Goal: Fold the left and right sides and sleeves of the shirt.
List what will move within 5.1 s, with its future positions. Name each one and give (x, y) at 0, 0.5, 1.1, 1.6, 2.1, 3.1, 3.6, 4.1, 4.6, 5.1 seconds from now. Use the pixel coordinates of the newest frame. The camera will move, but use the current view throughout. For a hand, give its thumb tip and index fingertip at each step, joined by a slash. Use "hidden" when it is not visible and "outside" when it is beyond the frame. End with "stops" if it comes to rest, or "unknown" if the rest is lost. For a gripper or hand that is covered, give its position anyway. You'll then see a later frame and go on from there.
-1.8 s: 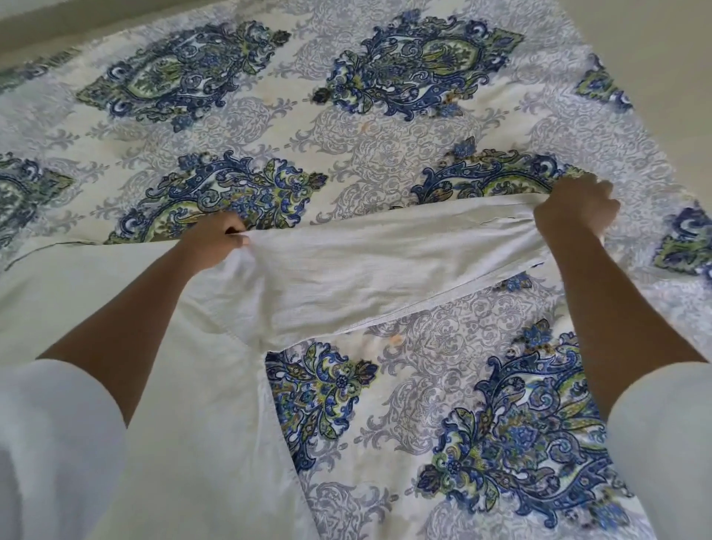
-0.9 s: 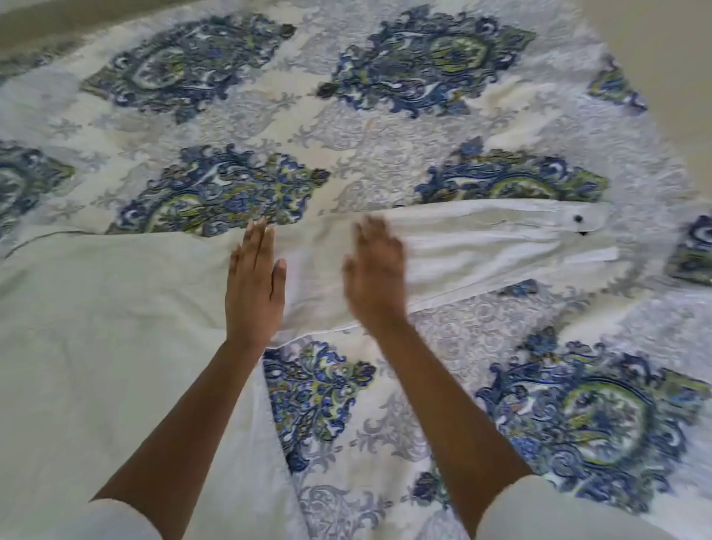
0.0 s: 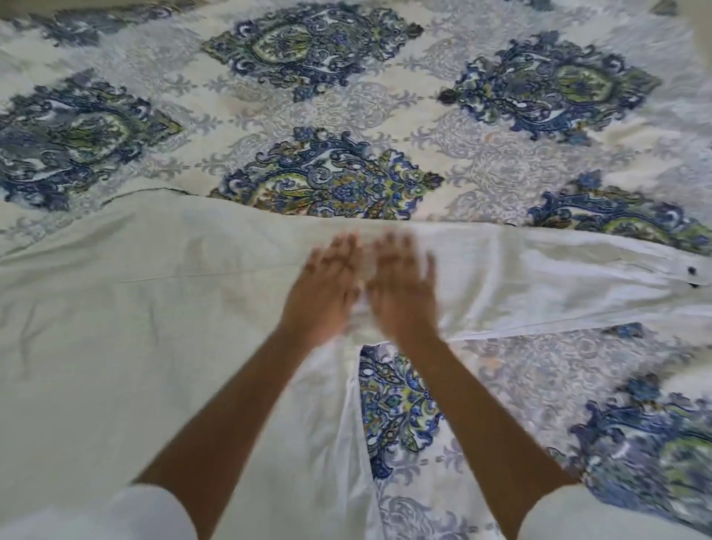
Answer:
white long-sleeved shirt: (167, 390) (267, 318) (382, 292) (398, 278) (404, 273) (178, 430) (178, 430) (139, 394) (25, 383) (34, 363)
left hand: (352, 283)/(347, 247) (469, 277)/(457, 242) (573, 280)/(568, 238) (621, 302)/(628, 254) (614, 301)/(628, 265) (382, 355)/(369, 321) (46, 459)/(71, 445) outside outside outside
right hand: (381, 276)/(391, 243) (499, 270)/(504, 242) outside outside (676, 278)/(693, 249) (478, 345)/(466, 321) (188, 447)/(151, 445) outside outside outside

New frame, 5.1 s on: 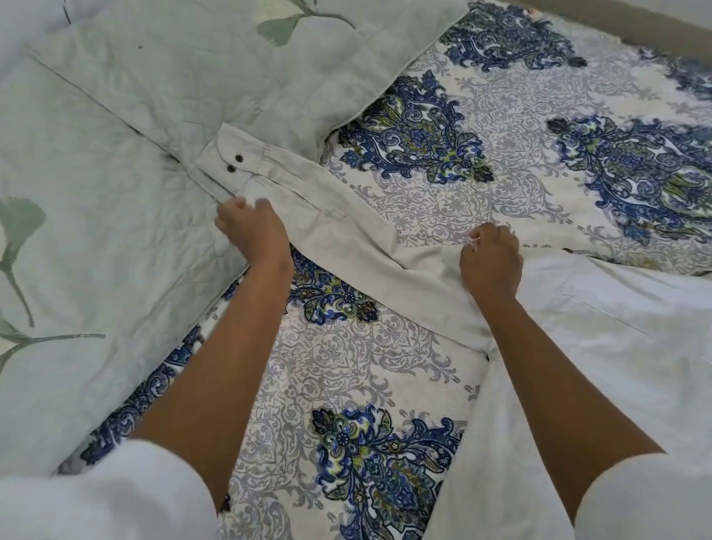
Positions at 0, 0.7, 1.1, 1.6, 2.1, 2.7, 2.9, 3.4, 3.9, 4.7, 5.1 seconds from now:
white long-sleeved shirt: (634, 390) outside (606, 452) (615, 450) (613, 471) (611, 450) (604, 443) (634, 432) (589, 435) (670, 446) (690, 442)
left hand: (262, 204)/(253, 205) (339, 254)/(307, 236) (508, 238)/(501, 229) (511, 244)/(509, 246) (481, 212)/(480, 214) (563, 256)/(554, 252) (539, 235)/(531, 223) (410, 260)/(398, 223) (438, 225)/(444, 224) (451, 273)/(439, 231) (460, 266)/(456, 239)
right hand: (477, 243)/(475, 234) (550, 254)/(548, 240) (650, 277)/(644, 257) (695, 283)/(677, 276) (585, 283)/(586, 259) (675, 267)/(655, 265) (657, 275)/(665, 258) (499, 278)/(519, 257) (560, 253)/(546, 245) (538, 290)/(561, 263) (547, 266)/(544, 245)

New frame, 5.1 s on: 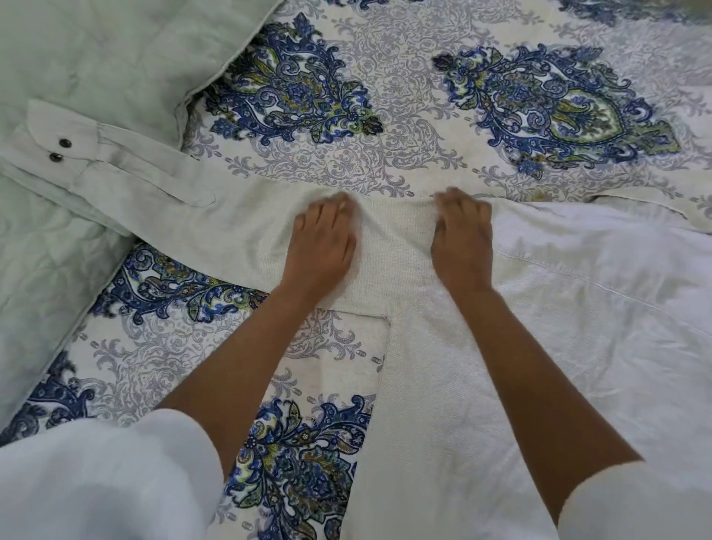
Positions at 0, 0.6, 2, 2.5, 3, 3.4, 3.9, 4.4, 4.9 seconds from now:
white long-sleeved shirt: (590, 367) (555, 362) (425, 308) (438, 305) (428, 265) (443, 278) (476, 335) (560, 404) (589, 468)
left hand: (353, 231)/(348, 202) (369, 237)/(362, 194) outside/(3, 117) (142, 169)/(137, 130) (30, 131)/(14, 101) (194, 209)/(174, 169) (220, 215)/(210, 175) (340, 289)/(344, 246) (423, 357)/(423, 317)
right hand: (441, 216)/(439, 194) (400, 236)/(405, 209) (240, 231)/(241, 200) (250, 213)/(254, 183) (273, 175)/(270, 175) (265, 181)/(273, 174) (299, 227)/(307, 200) (371, 289)/(383, 250) (522, 406)/(527, 370)

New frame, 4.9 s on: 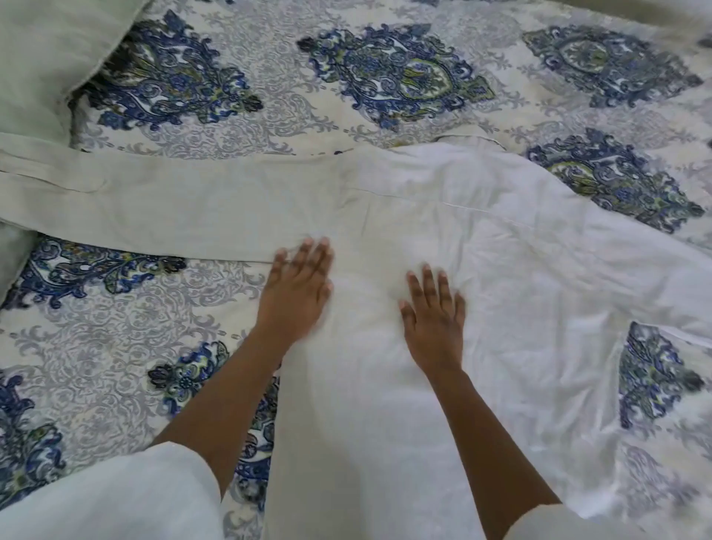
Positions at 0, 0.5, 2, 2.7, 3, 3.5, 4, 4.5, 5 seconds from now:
white long-sleeved shirt: (456, 334) (455, 365) (375, 277) (372, 271) (424, 306) (465, 367) (470, 366) (453, 361) (478, 356)
left hand: (324, 283)/(322, 255) (368, 384)/(358, 342) (3, 179)/outside (32, 160)/(33, 158) (243, 247)/(255, 231) (321, 291)/(290, 251) (339, 280)/(317, 243) (336, 272)/(328, 256) (402, 287)/(401, 279)
right hand: (405, 303)/(410, 279) (498, 402)/(516, 374) (225, 237)/(222, 232) (220, 211)/(211, 212) (299, 166)/(277, 193) (536, 263)/(548, 244) (650, 286)/(662, 273) (439, 231)/(442, 201) (519, 198)/(519, 195)

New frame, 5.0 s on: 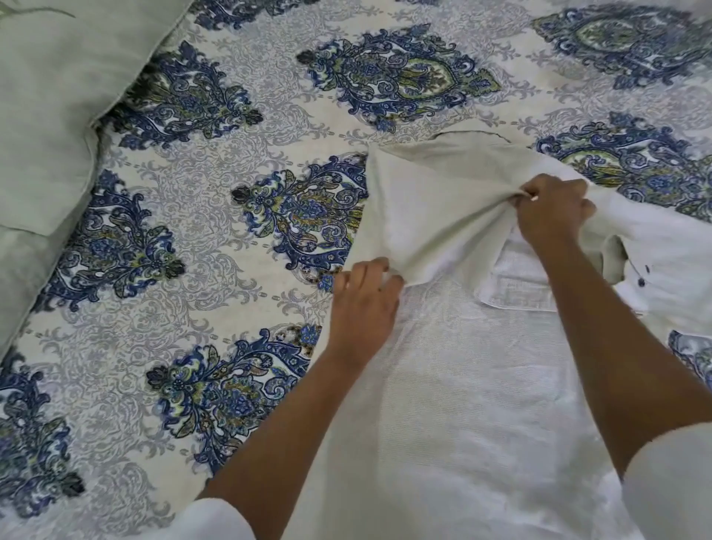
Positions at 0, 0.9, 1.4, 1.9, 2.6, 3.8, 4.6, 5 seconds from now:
white long-sleeved shirt: (478, 367) (463, 353) (448, 328) (449, 335) (455, 332) (455, 325) (470, 379) (484, 426)
left hand: (390, 290)/(392, 283) (361, 273)/(344, 260) (345, 236)/(349, 251) (351, 233)/(355, 233) (373, 166)/(380, 146) (361, 155)/(356, 148) outside/(297, 518) outside
right hand: (525, 192)/(526, 190) (398, 174)/(397, 174) (372, 156)/(374, 157) (388, 155)/(396, 166) (422, 167)/(421, 167) (420, 160)/(415, 150) (345, 375)/(348, 378) (379, 415)/(382, 415)

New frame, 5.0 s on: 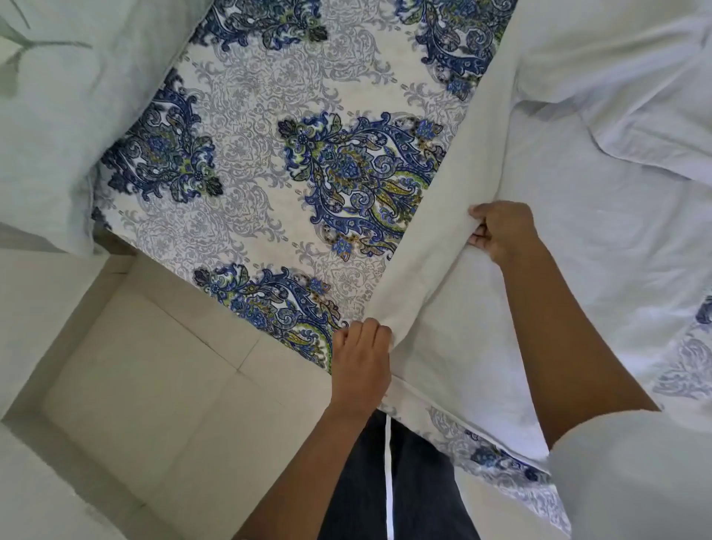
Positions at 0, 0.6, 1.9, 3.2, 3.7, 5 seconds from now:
white long-sleeved shirt: (567, 223) (569, 245) (590, 241) (568, 191) (572, 171) (613, 145)
left hand: (375, 348)/(384, 340) (370, 332)/(361, 317) (473, 172)/(483, 157) (562, 4)/(555, 12) outside outside
right hand: (464, 213)/(470, 208) (436, 272)/(443, 275) (550, 127)/(534, 136) (623, 20)/(627, 16) outside outside

